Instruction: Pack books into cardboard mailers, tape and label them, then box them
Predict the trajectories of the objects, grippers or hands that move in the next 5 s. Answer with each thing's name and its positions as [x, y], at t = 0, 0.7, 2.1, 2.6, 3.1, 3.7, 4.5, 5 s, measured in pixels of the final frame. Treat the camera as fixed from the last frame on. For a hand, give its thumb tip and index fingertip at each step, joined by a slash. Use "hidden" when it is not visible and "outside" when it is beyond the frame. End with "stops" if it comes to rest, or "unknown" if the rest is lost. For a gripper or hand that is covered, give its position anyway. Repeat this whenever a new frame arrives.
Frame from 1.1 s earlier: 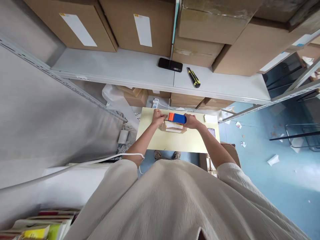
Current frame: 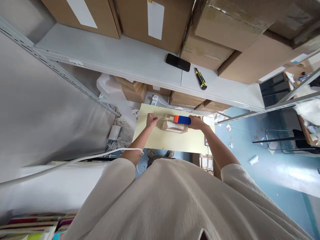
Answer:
blue and orange tape dispenser: [182, 121] [183, 120] [182, 122] [195, 125] [203, 128] [201, 129] [192, 127] [192, 127]
right hand: [188, 127]/[188, 122] [187, 127]/[189, 122] [189, 128]/[188, 123] [203, 132]/[200, 127] [211, 134]/[209, 129] [208, 136]/[206, 130] [198, 133]/[196, 128] [197, 133]/[196, 128]

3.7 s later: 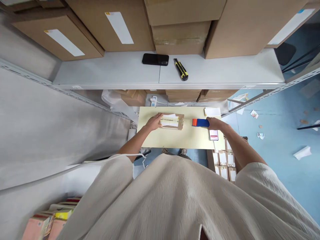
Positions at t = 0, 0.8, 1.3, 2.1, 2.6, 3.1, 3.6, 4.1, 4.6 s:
blue and orange tape dispenser: [201, 123] [190, 122] [189, 123] [188, 123] [192, 123] [190, 121] [187, 118] [186, 119] [189, 120]
labelled cardboard mailer: [171, 121] [171, 121] [172, 121] [172, 121] [172, 121] [171, 120] [170, 121] [169, 130] [169, 128]
left hand: [161, 126]/[164, 113] [162, 126]/[164, 113] [162, 126]/[165, 114] [162, 125]/[164, 113] [162, 126]/[165, 113] [159, 126]/[156, 116] [160, 126]/[158, 118] [159, 122]/[157, 118] [168, 137]/[171, 128]
right hand: [209, 130]/[206, 124] [197, 128]/[195, 122] [195, 128]/[194, 122] [193, 129]/[192, 123] [193, 130]/[196, 126] unknown

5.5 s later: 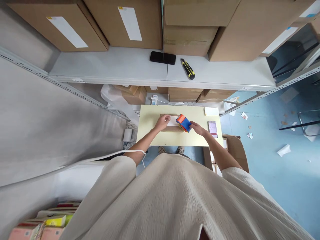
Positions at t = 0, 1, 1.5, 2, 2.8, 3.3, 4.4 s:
blue and orange tape dispenser: [184, 123] [184, 122] [192, 124] [195, 131] [191, 124] [192, 128] [187, 132]
left hand: [170, 118]/[171, 117] [177, 118]/[175, 112] [172, 114]/[170, 108] [178, 125]/[175, 121] [176, 119]/[172, 116] [178, 114]/[180, 108] [181, 117]/[185, 115]
right hand: [187, 125]/[188, 127] [186, 130]/[188, 124] [190, 131]/[195, 126] [197, 139]/[199, 134] [194, 132]/[195, 126] [191, 133]/[195, 131] [185, 138]/[187, 136]

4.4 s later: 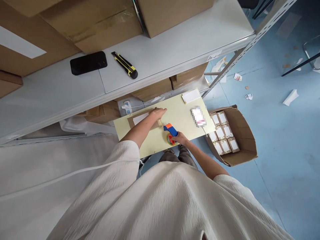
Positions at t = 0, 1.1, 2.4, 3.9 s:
blue and orange tape dispenser: [171, 133] [173, 129] [174, 126] [174, 130]
left hand: [160, 118]/[165, 113] [161, 124]/[159, 123] [159, 123]/[161, 112] [163, 125]/[161, 113]
right hand: [171, 140]/[173, 138] [174, 134]/[175, 132] [175, 130]/[175, 129] [175, 134]/[175, 132]

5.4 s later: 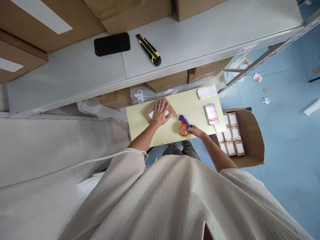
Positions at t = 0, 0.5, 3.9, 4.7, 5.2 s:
blue and orange tape dispenser: [184, 125] [184, 126] [183, 132] [186, 133] [192, 111]
right hand: [184, 130]/[183, 128] [184, 131]/[185, 130] [185, 135]/[184, 132] [184, 137]/[188, 134] [194, 116]/[196, 113]

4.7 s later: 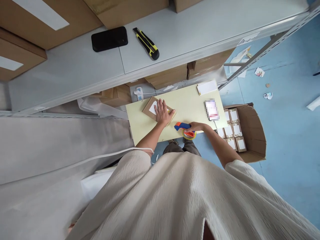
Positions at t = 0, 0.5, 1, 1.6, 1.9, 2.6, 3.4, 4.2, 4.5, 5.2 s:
blue and orange tape dispenser: [186, 129] [192, 107] [196, 106] stops
labelled cardboard mailer: [159, 111] [160, 112] [160, 114] [163, 114] [164, 116] [165, 115] [163, 115] [158, 114] stops
left hand: [174, 110]/[164, 100] [167, 111]/[164, 101] [164, 116]/[163, 107] [152, 110]/[150, 101] [152, 111]/[147, 104] [150, 124]/[149, 115] [159, 129]/[159, 119] [187, 108]/[191, 103] [196, 106]/[199, 102] [200, 101]/[202, 98]
right hand: [185, 133]/[188, 130] [194, 112]/[196, 110] [194, 112]/[196, 110] [171, 114]/[176, 109] [168, 112]/[173, 107] [171, 119]/[174, 107] [166, 126]/[168, 117] [213, 99]/[213, 97] [214, 94]/[216, 90] [211, 91]/[214, 87]

